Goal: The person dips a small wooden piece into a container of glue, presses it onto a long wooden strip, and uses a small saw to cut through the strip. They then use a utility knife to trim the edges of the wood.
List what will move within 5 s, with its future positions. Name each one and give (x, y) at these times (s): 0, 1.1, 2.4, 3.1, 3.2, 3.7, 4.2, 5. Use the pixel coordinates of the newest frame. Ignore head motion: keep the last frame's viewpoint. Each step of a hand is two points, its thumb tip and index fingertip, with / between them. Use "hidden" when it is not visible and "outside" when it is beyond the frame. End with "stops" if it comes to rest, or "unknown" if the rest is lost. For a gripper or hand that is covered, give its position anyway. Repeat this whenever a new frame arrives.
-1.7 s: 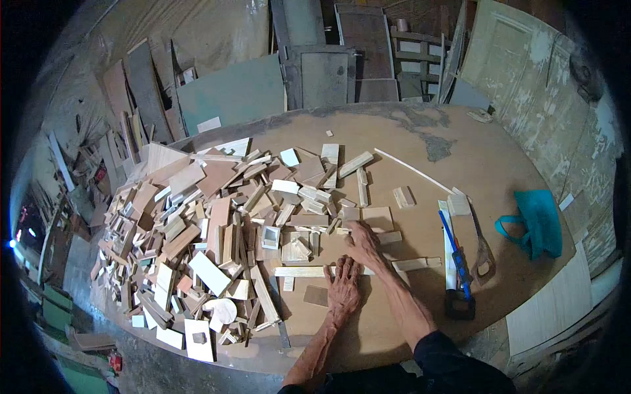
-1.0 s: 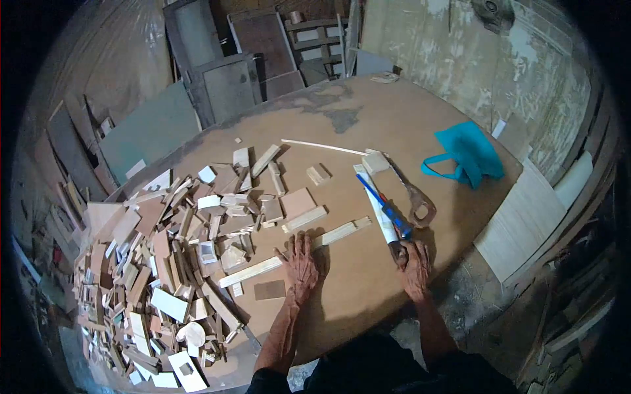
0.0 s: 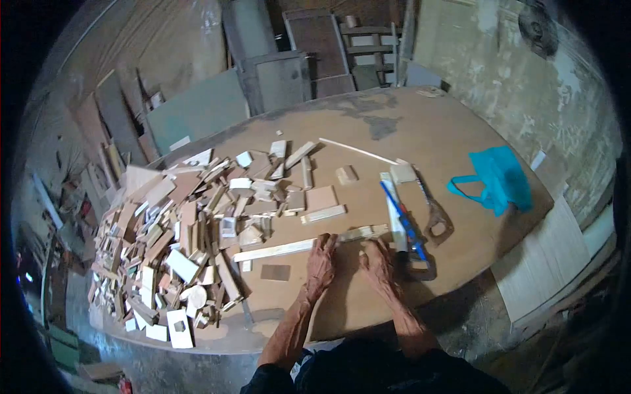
clear plastic glue cup: hidden hidden (109, 259) (102, 250) (103, 253) (160, 282) (190, 285) (266, 260)
left hand: (331, 254)/(334, 234) (134, 279)/(138, 278) (109, 264)/(108, 264) (101, 252)/(105, 253) (104, 254)/(108, 255) (169, 282)/(174, 280) (230, 307)/(220, 264) (297, 270)/(286, 240)
right hand: (363, 255)/(365, 243) (204, 287)/(197, 280) (159, 307)/(159, 302) (147, 295)/(146, 289) (146, 290)/(143, 283) (200, 291)/(202, 270) (235, 289)/(231, 266) (309, 278)/(309, 249)

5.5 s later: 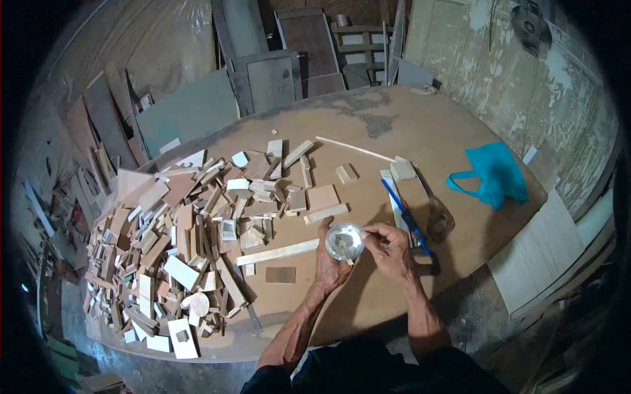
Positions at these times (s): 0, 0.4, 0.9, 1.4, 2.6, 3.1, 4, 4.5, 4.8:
long pale wooden strip: (312, 245) (312, 245) (312, 245) (312, 245) (320, 243) (318, 255) (316, 256) stops
clear plastic glue cup: (345, 242) (340, 219) (330, 161) stops
small blue hacksaw: (407, 220) (407, 220) (407, 220) (407, 220) (407, 220) (407, 219) (398, 253) (414, 237) (404, 229)
handsaw with white-covered blade: (398, 218) (398, 218) (398, 218) (398, 218) (398, 218) (398, 218) (397, 226) (387, 225) (385, 219)
left hand: (361, 250)/(335, 218) (356, 234)/(320, 209) (338, 266)/(315, 251) (336, 264)/(317, 252) (339, 249)/(337, 230) (340, 252)/(342, 235) (340, 255)/(343, 238) (352, 258)/(347, 241) (349, 258)/(345, 242)
right hand: (364, 235)/(362, 231) (357, 211)/(356, 211) (342, 153)/(344, 156) (337, 158)/(340, 160) (432, 252)/(437, 241) (421, 245)/(428, 235) (400, 264)/(401, 266) (415, 253)/(421, 255) (404, 247)/(418, 242)

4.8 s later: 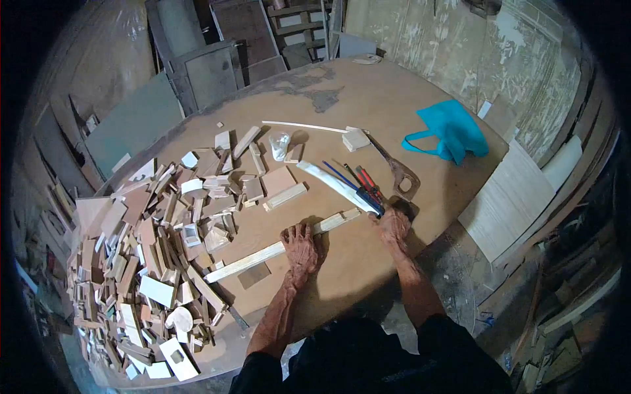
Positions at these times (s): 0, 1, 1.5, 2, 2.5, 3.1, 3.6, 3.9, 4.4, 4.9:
long pale wooden strip: (284, 246) (297, 249) (298, 252) (297, 247) (298, 247) (297, 250) (304, 260) (307, 265) stops
small blue hacksaw: (367, 198) (375, 249) (382, 249) (377, 252) (374, 253) (369, 251) (373, 262) (374, 267) stops
handsaw with white-covered blade: (346, 191) (364, 189) stops
left hand: (317, 237)/(309, 222) (328, 238)/(323, 225) (330, 243)/(327, 230) (327, 235)/(323, 229) (329, 233)/(324, 229) (331, 242)/(324, 222) (338, 258)/(335, 239) (345, 259)/(340, 241) (352, 260)/(347, 241) (351, 251)/(344, 238)
right hand: (371, 216)/(384, 208) (394, 268)/(388, 255) (397, 273)/(397, 255) (393, 276)/(389, 253) (391, 280)/(387, 256) (385, 279)/(382, 255) (389, 291)/(384, 265) (389, 297)/(385, 270) (392, 300)/(389, 273) (388, 304)/(389, 276)

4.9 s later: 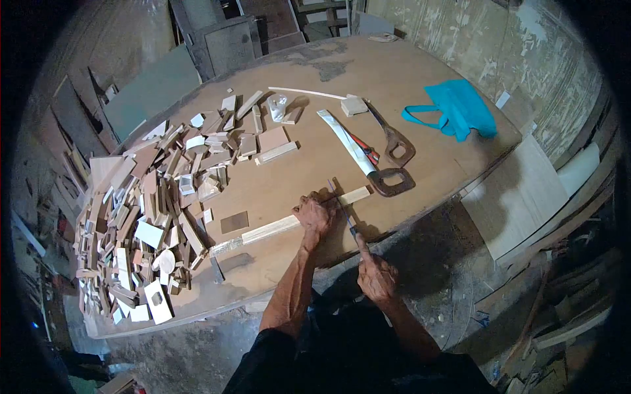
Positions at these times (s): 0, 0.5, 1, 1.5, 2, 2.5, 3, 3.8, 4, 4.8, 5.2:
long pale wooden strip: (292, 221) (292, 221) (292, 220) (293, 220) (291, 221) (290, 222) (291, 223) (286, 225) (286, 225) (276, 231) (278, 229)
small blue hacksaw: (352, 229) (353, 232) (353, 232) (354, 236) (354, 206) (335, 157) (334, 163) stops
narrow saw with brown wooden handle: (390, 134) (390, 134) (390, 134) (390, 134) (390, 134) (390, 134) (390, 134) (415, 166) (390, 208) (351, 250) (371, 239)
thin gray metal blade: (216, 269) (216, 269) (216, 269) (216, 269) (216, 269) (216, 269) (216, 269) (214, 250) (214, 245) (201, 259) (201, 259)
left hand: (332, 210)/(327, 196) (334, 205)/(324, 197) (334, 204)/(324, 198) (332, 205)/(325, 197) (333, 210)/(329, 193) (334, 213)/(334, 195) (332, 220)/(327, 202) (217, 270)/(202, 259) (198, 273)/(181, 267) (304, 229)/(303, 209) (310, 228)/(304, 209)
right hand: (361, 269)/(363, 236) (363, 272)/(364, 237) (366, 268)/(363, 235) (365, 276)/(367, 242) (364, 237)/(365, 218) (344, 172)/(347, 166) (403, 147)/(413, 138) (426, 176)/(432, 168) (401, 220)/(408, 211) (357, 269)/(362, 255) (375, 258)/(379, 246)

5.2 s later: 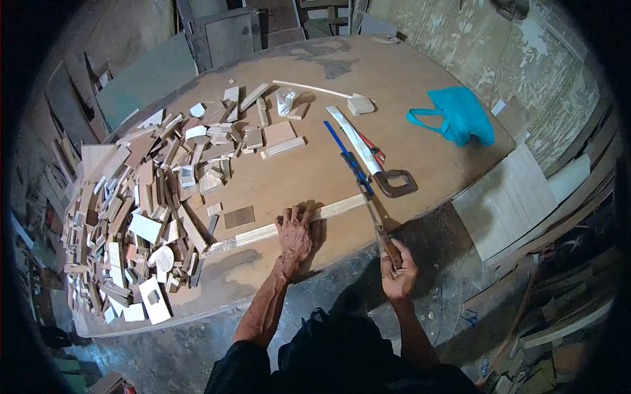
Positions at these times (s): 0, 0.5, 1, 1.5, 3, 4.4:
narrow saw with brown wooden handle: (383, 236) (363, 246) (362, 252) (357, 249) (360, 247) (354, 236)
left hand: (320, 224)/(315, 205) (328, 220)/(322, 202) (325, 223)/(321, 204) (326, 225)/(326, 203) (331, 209)/(325, 201) (333, 217)/(326, 200)
right hand: (387, 255)/(390, 243) (370, 269)/(375, 254) (367, 276)/(370, 258) (361, 269)/(366, 253) (363, 268)/(368, 251) (358, 259)/(362, 242)

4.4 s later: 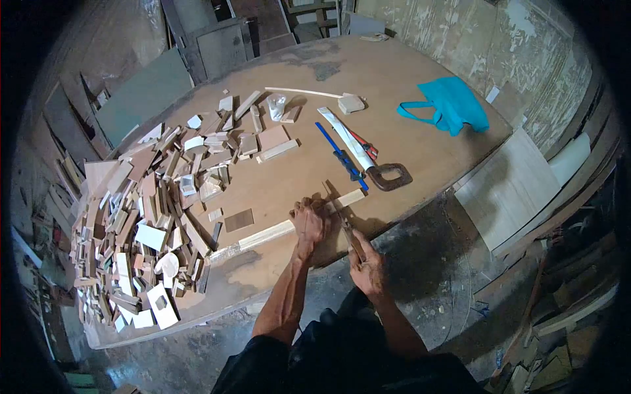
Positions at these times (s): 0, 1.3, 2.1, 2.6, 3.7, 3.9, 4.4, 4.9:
narrow saw with brown wooden handle: (348, 230) (347, 233) (352, 243) (357, 260) (358, 264) (348, 237) (360, 269) (347, 234)
left hand: (329, 214)/(320, 198) (328, 233)/(325, 211) stops
right hand: (353, 252)/(357, 236) (353, 259)/(356, 243) (356, 264)/(361, 245) (360, 278)/(364, 262) (359, 277)/(365, 258) (353, 262)/(358, 242) (362, 285)/(365, 267) (351, 261)/(356, 241)

